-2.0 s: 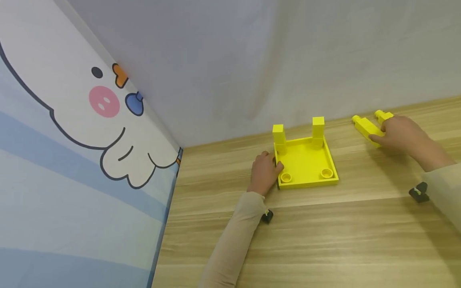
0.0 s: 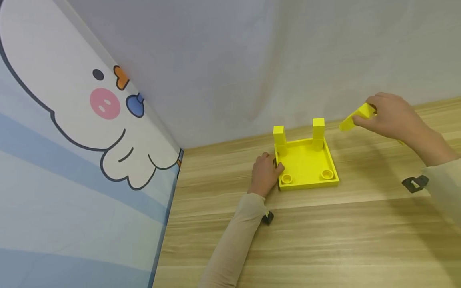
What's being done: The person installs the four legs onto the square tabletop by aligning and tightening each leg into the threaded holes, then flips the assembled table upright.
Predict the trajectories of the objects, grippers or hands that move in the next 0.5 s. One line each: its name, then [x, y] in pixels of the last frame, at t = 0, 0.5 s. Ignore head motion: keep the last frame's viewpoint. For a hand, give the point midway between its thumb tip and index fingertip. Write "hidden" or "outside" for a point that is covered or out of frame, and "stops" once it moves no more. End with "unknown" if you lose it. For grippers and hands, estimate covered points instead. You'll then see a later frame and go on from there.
yellow square table leg: [357, 117] [344, 121]
right hand: [351, 120] [339, 124]

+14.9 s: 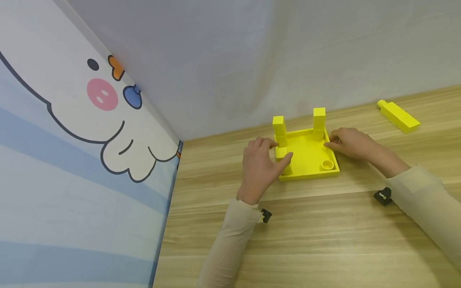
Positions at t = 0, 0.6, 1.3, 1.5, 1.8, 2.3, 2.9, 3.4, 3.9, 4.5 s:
left hand: [279, 152] [282, 149] [279, 151] [280, 150] [282, 150] [281, 149] [279, 152] [279, 151] [274, 144] [268, 146]

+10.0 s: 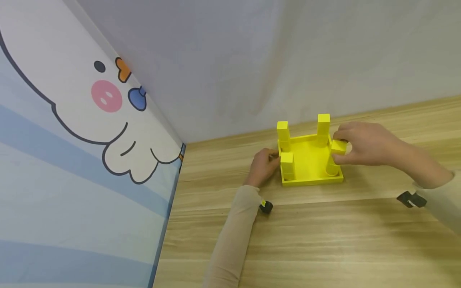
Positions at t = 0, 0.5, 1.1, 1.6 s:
right hand: [325, 151] [324, 157] [330, 165] [332, 158]

